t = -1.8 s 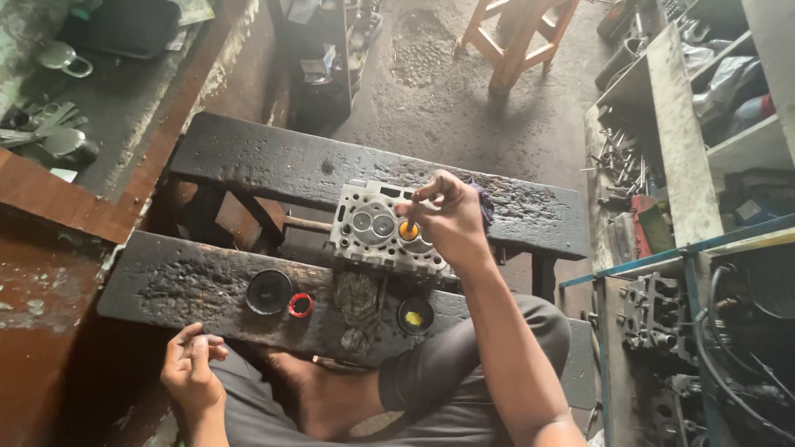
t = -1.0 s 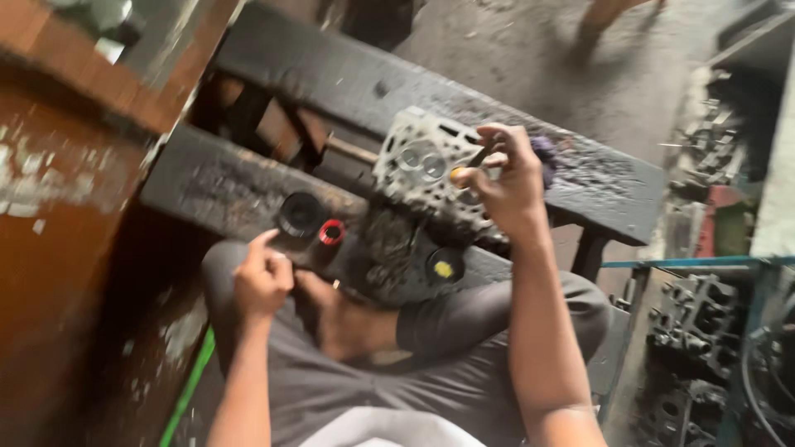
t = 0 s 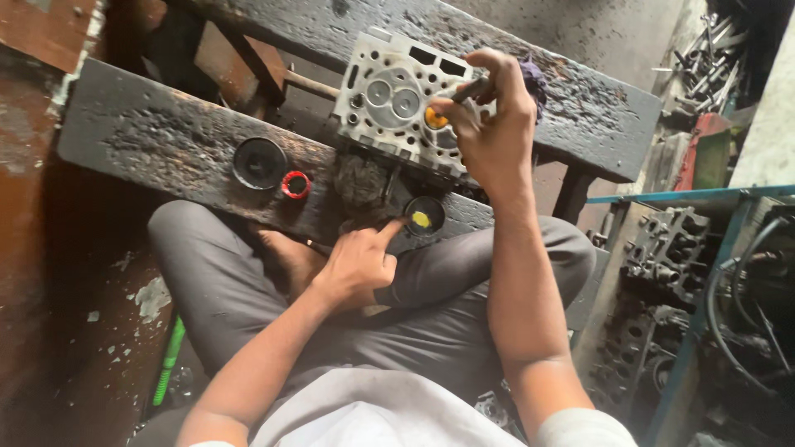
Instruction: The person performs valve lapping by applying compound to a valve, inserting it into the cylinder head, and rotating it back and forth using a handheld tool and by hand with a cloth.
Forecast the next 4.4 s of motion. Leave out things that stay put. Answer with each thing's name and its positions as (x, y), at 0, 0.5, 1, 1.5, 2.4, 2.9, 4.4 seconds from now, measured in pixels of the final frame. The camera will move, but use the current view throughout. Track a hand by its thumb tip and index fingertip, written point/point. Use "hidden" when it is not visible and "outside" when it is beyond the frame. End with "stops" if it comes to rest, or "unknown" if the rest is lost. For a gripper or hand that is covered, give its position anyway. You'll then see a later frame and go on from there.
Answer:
left hand: (385, 258)/(403, 219) (393, 257)/(411, 223) (398, 257)/(416, 225) (398, 221)/(416, 181) (410, 148)/(415, 112) (412, 156)/(413, 107) (408, 141)/(420, 108)
right hand: (430, 100)/(470, 59) (430, 99)/(462, 67) (436, 92)/(459, 77) (455, 100)/(464, 59) (454, 103)/(471, 62) (439, 101)/(463, 73) (436, 110)/(457, 73)

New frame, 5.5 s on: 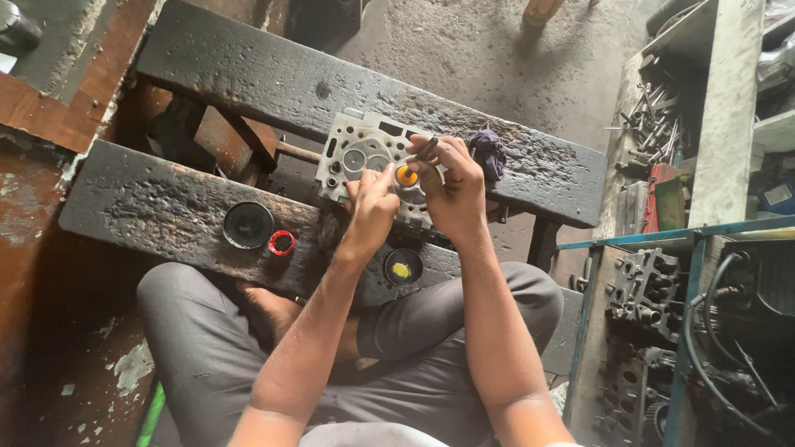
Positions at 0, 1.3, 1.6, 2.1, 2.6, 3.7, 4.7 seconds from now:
valve lapping stick with orange suction cup: (419, 159) (407, 168) (422, 170) (428, 166) hidden (443, 169) (419, 167)
left hand: (394, 198)/(396, 168) (361, 268)/(339, 244) (349, 272)/(350, 260) (410, 177)/(409, 114) (417, 147)/(446, 95) (438, 195)/(424, 120) (375, 79)/(444, 56)
right hand: (411, 164)/(412, 152) (380, 156)/(415, 123) (459, 99)/(458, 144) (502, 90)/(459, 67) (457, 143)/(464, 119) (483, 110)/(504, 88) (450, 149)/(457, 124)

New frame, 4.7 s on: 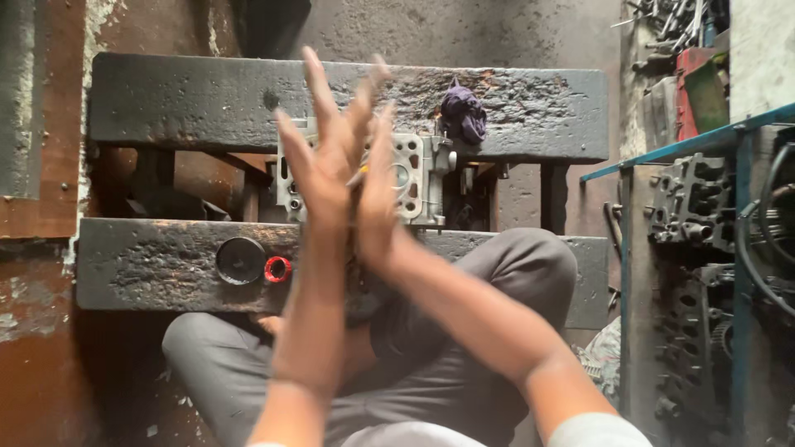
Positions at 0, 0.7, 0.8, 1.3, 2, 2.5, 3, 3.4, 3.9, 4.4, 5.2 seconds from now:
valve lapping stick with orange suction cup: (356, 178) (365, 178) (381, 192) (342, 197) (330, 196) (353, 195) (343, 202) (350, 194) (356, 196) (351, 201) (367, 192)
left hand: (276, 100)/(339, 52) (358, 261)/(344, 172) (392, 296)/(358, 226) (352, 281)/(342, 270) (350, 277)/(337, 263) (355, 280)/(338, 258) (348, 272)/(345, 264) (351, 268)/(342, 260) (353, 266)/(345, 261) (362, 286)/(348, 249) (363, 286)/(353, 251)
right hand: (382, 151)/(390, 114) (412, 95)/(429, 58) (426, 75)/(433, 38) (335, 185)/(326, 173) (359, 172)/(351, 167) (351, 192)/(370, 170) (349, 178)/(337, 172) (355, 177)/(363, 166) (351, 180)/(349, 171) (355, 188)/(346, 170) (365, 174)/(354, 171)

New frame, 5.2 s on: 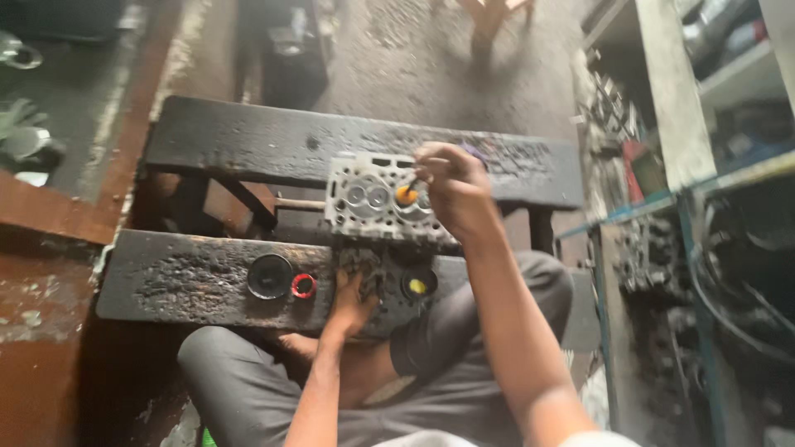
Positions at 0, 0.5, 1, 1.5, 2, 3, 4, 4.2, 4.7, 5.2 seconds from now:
valve lapping stick with orange suction cup: (414, 184) (404, 194) (397, 194) (402, 196) (409, 193) (403, 185) (420, 179) (405, 197) (414, 189) (417, 190)
left hand: (375, 305)/(366, 271) (378, 304)/(359, 265) (376, 304)/(357, 266) (378, 302)/(357, 267) (382, 300)/(359, 269) (350, 202)/(331, 163) (427, 196)/(401, 139) (386, 149)/(388, 102) (423, 178)/(403, 135) (416, 201)/(400, 155)
right hand: (413, 169)/(405, 166) (395, 190)/(416, 179) (404, 184)/(399, 181) (400, 182)/(405, 172) (399, 195)/(400, 183) (408, 121)/(398, 163) (425, 140)/(446, 116) (429, 168)/(428, 146) (440, 148)/(440, 132) (444, 146)/(448, 125)

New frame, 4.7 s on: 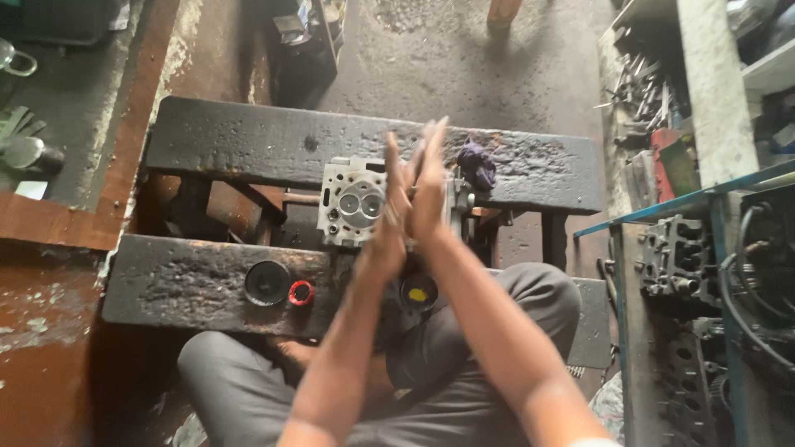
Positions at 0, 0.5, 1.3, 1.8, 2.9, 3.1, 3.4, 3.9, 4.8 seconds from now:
valve lapping stick with orange suction cup: (411, 194) (415, 194) (406, 201) (406, 207) (403, 208) (408, 210) (414, 192) (413, 196) (409, 205)
left hand: (417, 186)/(401, 136) (409, 211)/(397, 158) (368, 300)/(362, 281) (374, 299)/(371, 291) (386, 296)/(388, 296) stops
right hand: (441, 150)/(444, 130) (446, 147)/(453, 122) (403, 179)/(394, 176) (414, 187)/(412, 181) (415, 193)/(401, 190) (412, 194)/(411, 185) (418, 182)/(412, 178) (396, 200)/(419, 185) (413, 189)/(403, 186)

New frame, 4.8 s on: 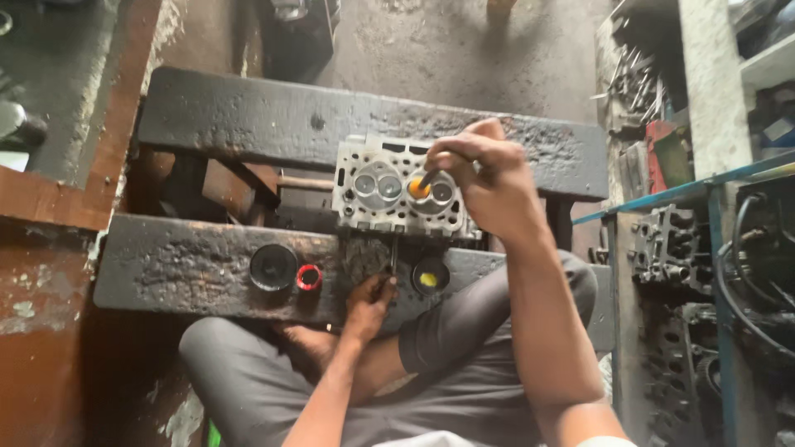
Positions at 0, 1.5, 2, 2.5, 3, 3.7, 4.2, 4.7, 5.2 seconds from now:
valve lapping stick with orange suction cup: (430, 176) (432, 162) (438, 163) (429, 173) (419, 161) (431, 157) (435, 152) (423, 151) (419, 152)
left hand: (391, 276)/(391, 276) (392, 273)/(394, 272) (392, 276)/(394, 274) (392, 276)/(393, 272) (391, 274)/(393, 271) (288, 287)/(278, 261) (385, 301)/(384, 274) (432, 294)/(429, 270) (433, 292)/(432, 263)
right hand: (434, 159)/(424, 155) (455, 143)/(456, 153) (440, 146)/(430, 140) (424, 176)/(443, 162) (422, 179)/(412, 166) (427, 169)/(427, 147) (415, 166)/(439, 135) (422, 166)/(454, 121) (420, 166)/(445, 126)

